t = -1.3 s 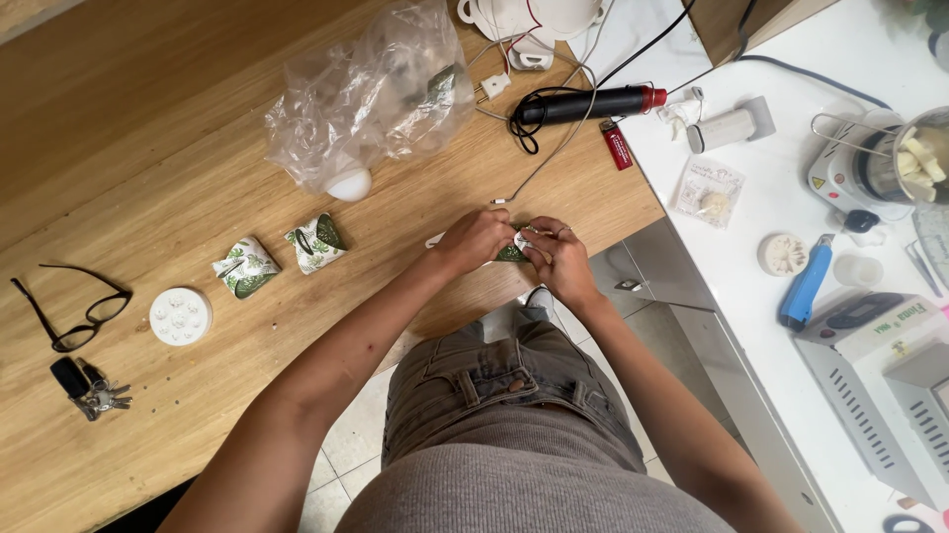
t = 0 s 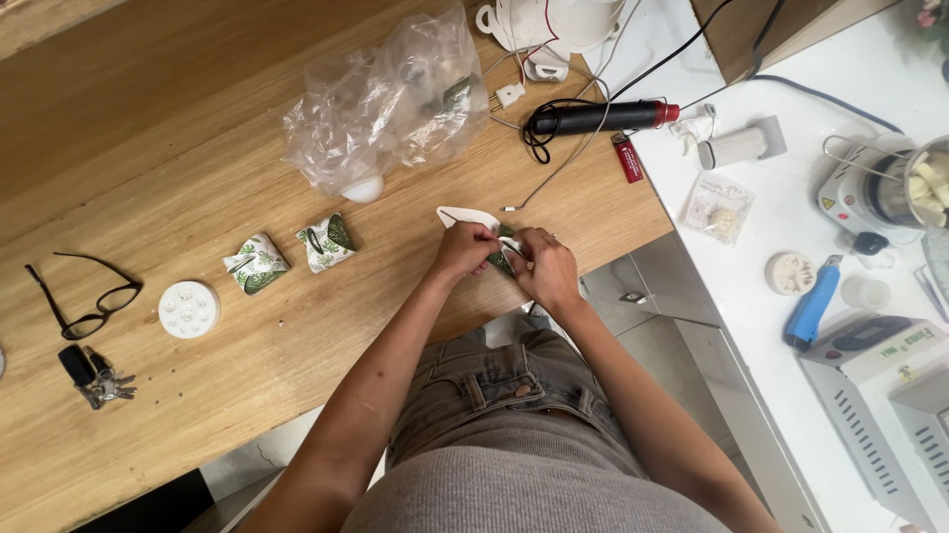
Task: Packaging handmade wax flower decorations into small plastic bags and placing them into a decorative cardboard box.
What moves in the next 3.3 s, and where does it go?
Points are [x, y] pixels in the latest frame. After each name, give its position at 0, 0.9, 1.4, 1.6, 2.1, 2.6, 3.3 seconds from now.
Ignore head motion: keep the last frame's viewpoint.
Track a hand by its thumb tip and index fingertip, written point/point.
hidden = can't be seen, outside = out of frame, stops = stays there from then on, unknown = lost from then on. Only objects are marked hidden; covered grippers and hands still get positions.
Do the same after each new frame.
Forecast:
left hand: [499, 243]/[497, 245] [450, 221]/[436, 210] [445, 215]/[443, 210] [487, 241]/[493, 225] [501, 249]/[508, 233] [505, 245]/[508, 241] [506, 243]/[505, 242]
right hand: [513, 253]/[518, 248] [499, 271]/[518, 241] [504, 264]/[513, 232] [508, 263]/[513, 232] [520, 246]/[521, 242] [525, 245]/[527, 242] [531, 237]/[531, 238]

